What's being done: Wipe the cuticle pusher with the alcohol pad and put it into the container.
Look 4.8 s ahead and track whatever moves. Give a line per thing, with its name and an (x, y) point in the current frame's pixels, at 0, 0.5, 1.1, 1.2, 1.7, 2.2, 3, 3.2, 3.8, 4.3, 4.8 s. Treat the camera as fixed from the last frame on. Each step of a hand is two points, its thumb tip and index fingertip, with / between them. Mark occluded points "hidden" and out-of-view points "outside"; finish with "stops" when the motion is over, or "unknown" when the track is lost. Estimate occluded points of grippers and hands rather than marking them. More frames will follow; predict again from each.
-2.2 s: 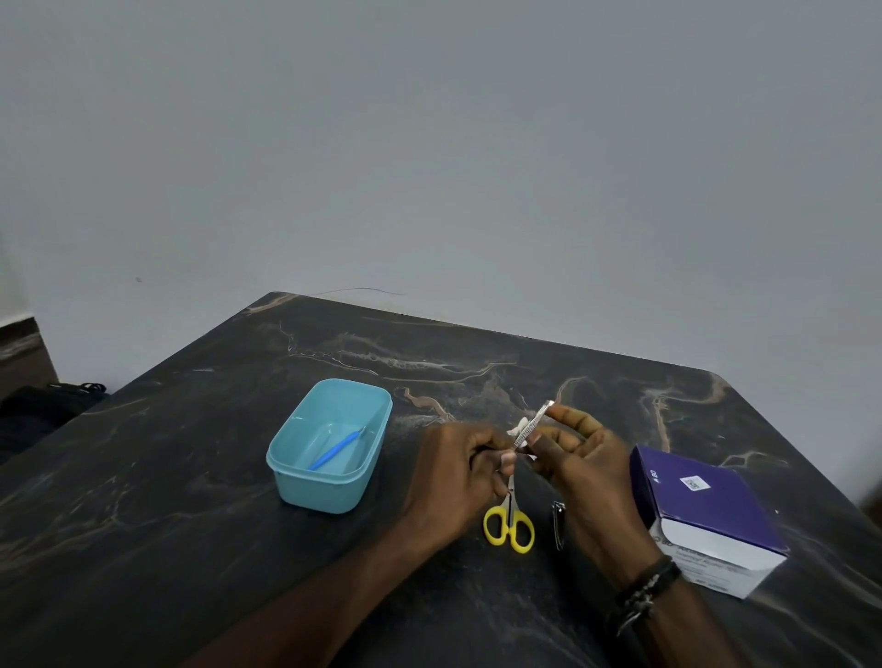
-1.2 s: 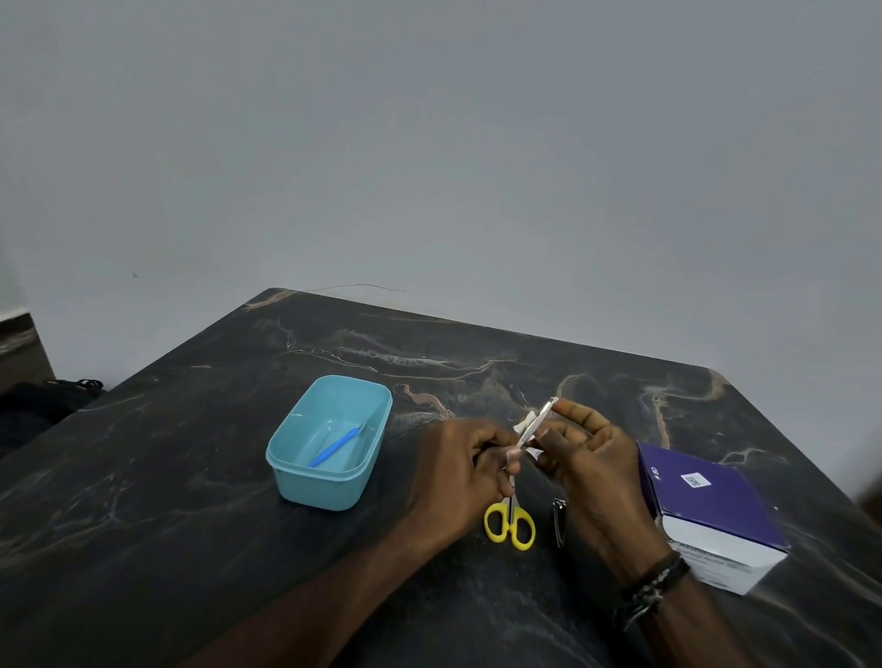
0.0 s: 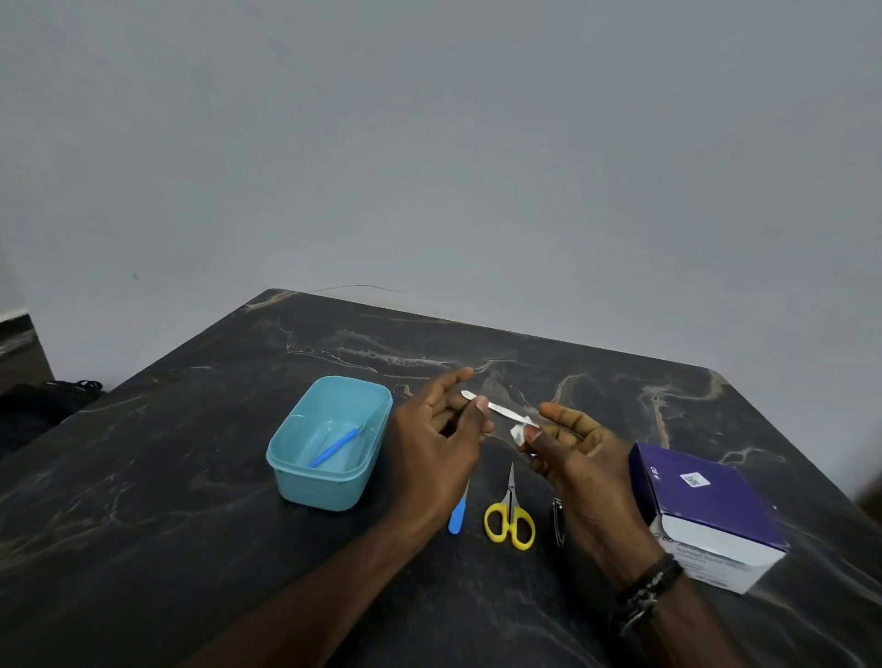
silver metal tweezers: (499, 409) (478, 409) (474, 417) (480, 425) (493, 447) (498, 455) (491, 449) (501, 456) (456, 412) (477, 423) (498, 426)
white alcohol pad: (522, 432) (484, 455) (492, 451) (490, 453) (487, 459) (492, 462) (484, 467) (493, 459) (491, 460) (521, 430) (528, 426)
left hand: (481, 398)/(474, 369) (461, 384)/(474, 399) (462, 388)/(480, 407) (468, 394)/(487, 411) (490, 408)/(505, 425) (500, 419)/(513, 430) (493, 408)/(503, 419) (502, 421)/(514, 431) (455, 381)/(469, 390) (481, 407)/(484, 399) (505, 437)/(503, 403)
right hand: (526, 430)/(535, 407) (492, 455)/(496, 421) (501, 449)/(505, 421) (500, 449)/(504, 421) (497, 453)/(499, 426) (501, 455)/(504, 423) (491, 460)/(496, 424) (502, 451)/(510, 420) (496, 454)/(502, 426) (531, 424)/(540, 408) (541, 423)/(549, 407)

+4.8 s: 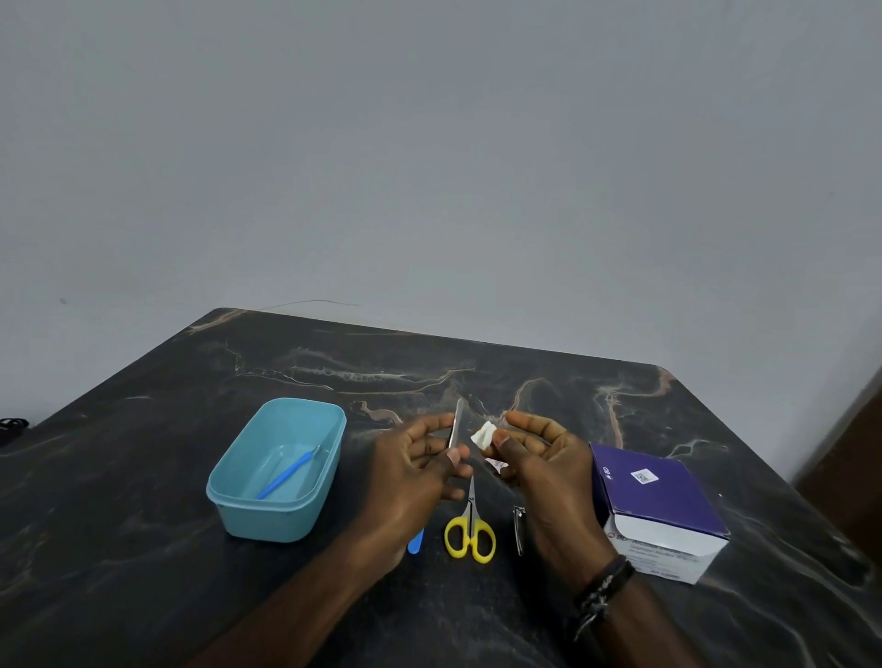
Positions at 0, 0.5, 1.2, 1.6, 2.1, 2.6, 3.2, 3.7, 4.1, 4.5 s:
silver metal tweezers: (453, 438) (466, 444) (472, 450) (472, 453) (473, 453) (472, 452) (485, 443) (435, 421) (445, 434) (441, 432)
white alcohol pad: (484, 435) (481, 435) (472, 447) (475, 445) (478, 443) (472, 445) (503, 425) (467, 451) (460, 460) (451, 467)
left hand: (461, 449)/(457, 415) (469, 460)/(472, 423) (473, 464)/(452, 414) (472, 467)/(453, 412) (475, 463)/(456, 411) (477, 459)/(456, 412) (473, 448)/(453, 406) (440, 410)/(415, 389) (453, 421)/(439, 408) (450, 419)/(439, 407)
right hand: (496, 432)/(503, 415) (493, 433)/(500, 416) (470, 449)/(483, 424) (472, 449)/(487, 421) (473, 447)/(488, 420) (470, 447)/(482, 425) (499, 424)/(517, 408) (464, 447)/(477, 424) (458, 455)/(471, 431) (449, 460)/(460, 438)

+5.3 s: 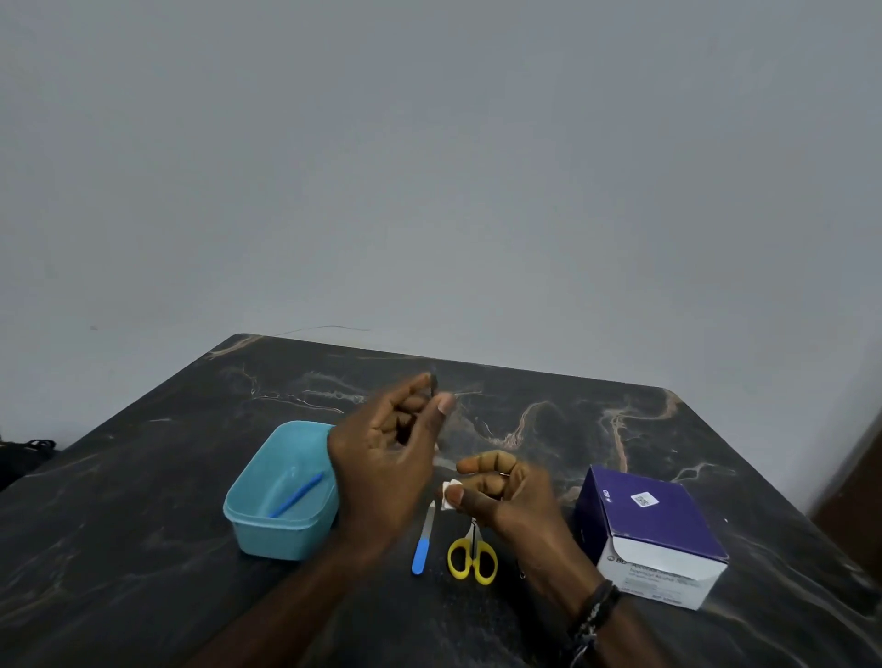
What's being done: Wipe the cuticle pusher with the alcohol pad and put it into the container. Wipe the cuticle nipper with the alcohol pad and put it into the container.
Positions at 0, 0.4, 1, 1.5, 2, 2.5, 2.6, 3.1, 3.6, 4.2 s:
silver metal tweezers: (434, 410) (265, 375) (288, 476) (284, 483) (279, 490) stops
white alcohol pad: (451, 494) (473, 466) (474, 465) (473, 463) (481, 457) stops
blue-handled metal nail file: (425, 539) (425, 539) (425, 539) (425, 539) hidden hidden hidden (462, 447) (467, 469) (470, 473)
left hand: (445, 392)/(429, 367) (286, 348)/(274, 370) (294, 448)/(278, 432) (349, 442)/(334, 433) (418, 535)/(424, 503) (438, 520)/(431, 491) (436, 512)/(431, 489) (465, 448)/(459, 457) (472, 468)/(469, 472) (473, 471)/(471, 472)
right hand: (446, 491)/(457, 470) (471, 461)/(482, 445) (474, 463)/(483, 445) (476, 459)/(476, 445) (487, 451)/(487, 444) stops

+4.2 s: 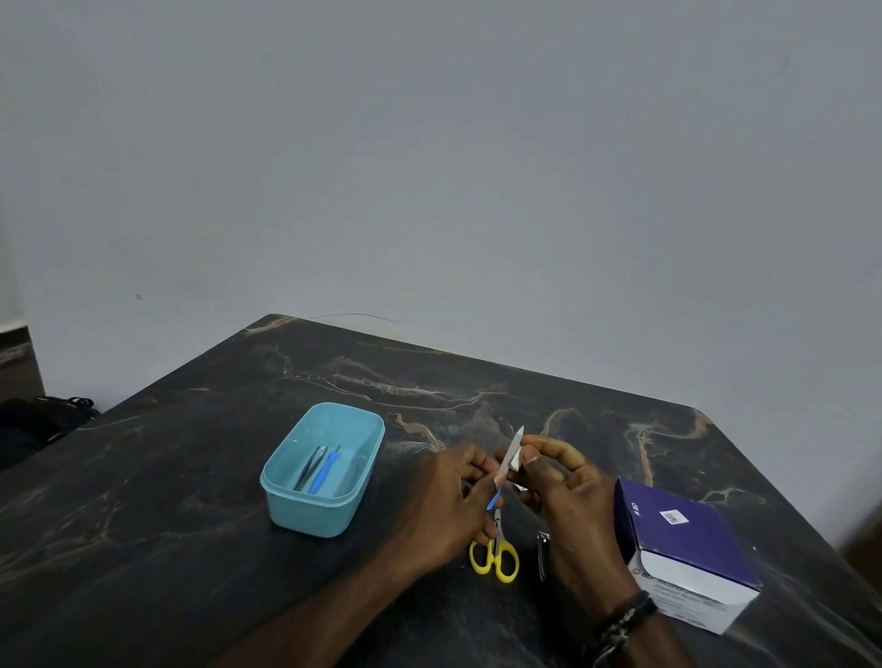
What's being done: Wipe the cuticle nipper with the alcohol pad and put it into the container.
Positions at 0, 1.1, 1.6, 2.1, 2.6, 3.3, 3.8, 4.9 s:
white alcohol pad: (515, 459) (512, 458) (524, 460) (511, 468) (501, 463) (528, 454) (494, 465) (498, 455)
blue-handled metal nail file: (504, 471) (509, 474) (515, 484) (508, 479) (501, 473) (505, 485) (467, 441) (457, 438)
left hand: (502, 470)/(500, 471) (504, 481)/(502, 479) (510, 489)/(508, 487) (507, 482)/(503, 481) (499, 476)/(497, 476) (501, 482)/(502, 484) (465, 426)/(464, 429) (454, 429)/(457, 424)
right hand: (524, 451)/(520, 442) (514, 454)/(518, 440) (532, 449)/(534, 437) (516, 453)/(509, 455) (505, 459)/(491, 467) (531, 446)/(517, 452) (502, 466)/(489, 470) (508, 456)/(493, 455)

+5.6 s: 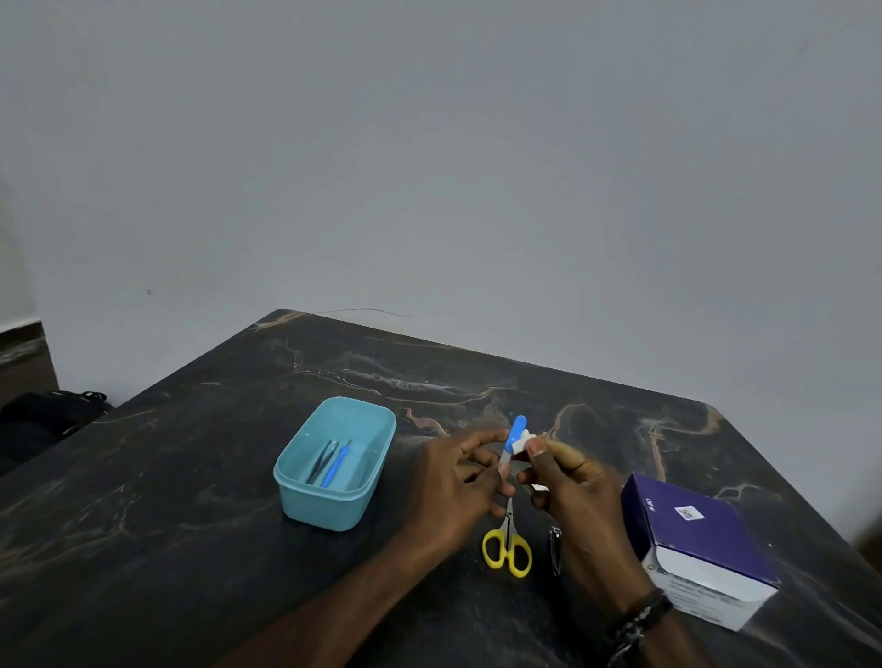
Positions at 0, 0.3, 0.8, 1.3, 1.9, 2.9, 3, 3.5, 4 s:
white alcohol pad: (525, 442) (524, 451) (520, 453) (526, 456) (517, 463) (517, 462) (527, 455) (515, 456) (534, 447)
blue-handled metal nail file: (506, 455) (514, 462) (513, 468) (507, 478) (512, 471) (512, 469) (516, 470) (515, 460) (525, 461)
left hand: (505, 461)/(512, 428) (516, 471)/(526, 434) (510, 476)/(507, 414) (500, 483)/(512, 420) (508, 476)/(509, 421) (510, 470)/(511, 421) (506, 478)/(513, 424) (506, 470)/(523, 435) (522, 469)/(519, 434)
right hand: (530, 446)/(517, 439) (523, 455)/(523, 434) (518, 460)/(527, 436) (517, 465)/(518, 453) (508, 471)/(499, 482) (505, 465)/(495, 481) (516, 456)/(512, 475) (511, 460)/(494, 467) (525, 452)/(516, 458)

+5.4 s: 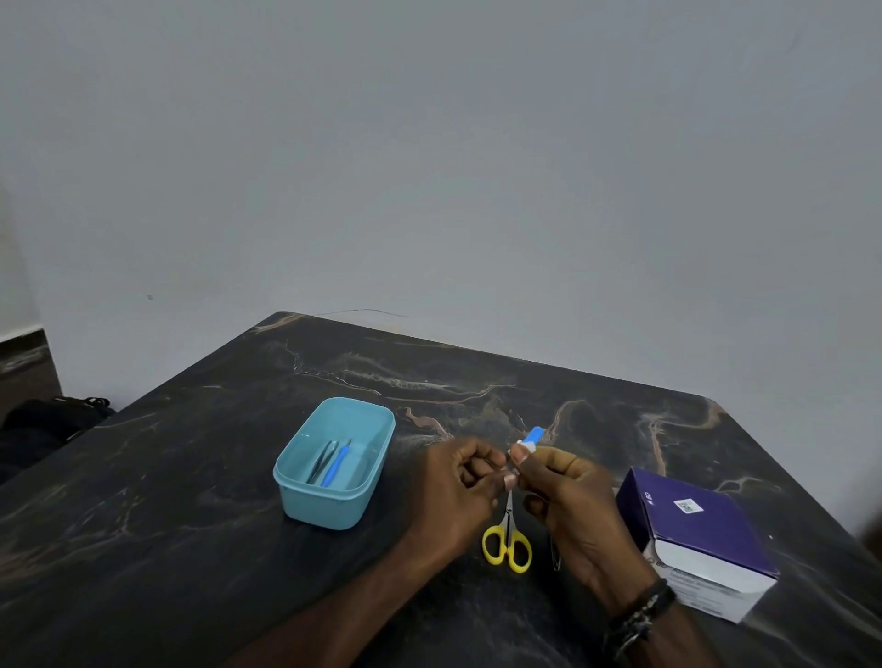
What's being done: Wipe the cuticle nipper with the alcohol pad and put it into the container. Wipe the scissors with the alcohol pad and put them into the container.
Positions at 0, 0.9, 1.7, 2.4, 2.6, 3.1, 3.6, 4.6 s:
white alcohol pad: (524, 448) (557, 435) (557, 433) (560, 430) (564, 429) (523, 446) (530, 438) (535, 432)
blue-handled metal nail file: (517, 460) (373, 347) (355, 468) (346, 470) stops
yellow-handled scissors: (507, 534) (507, 534) (507, 534) (514, 557) (506, 494) (506, 434) (500, 432) (512, 453)
left hand: (513, 473)/(506, 466) (353, 325)/(374, 328) (369, 428)/(388, 391) (518, 539)/(502, 501) (515, 501)/(496, 499) (506, 429)/(498, 436) (504, 427)/(501, 418) (508, 437)/(509, 441)
right hand: (514, 454)/(504, 462) (545, 431)/(537, 438) (554, 427)/(540, 434) (566, 425)/(551, 424) (568, 424)/(556, 424) (524, 443)/(510, 445) (525, 437)/(511, 448) (539, 438)/(539, 432)

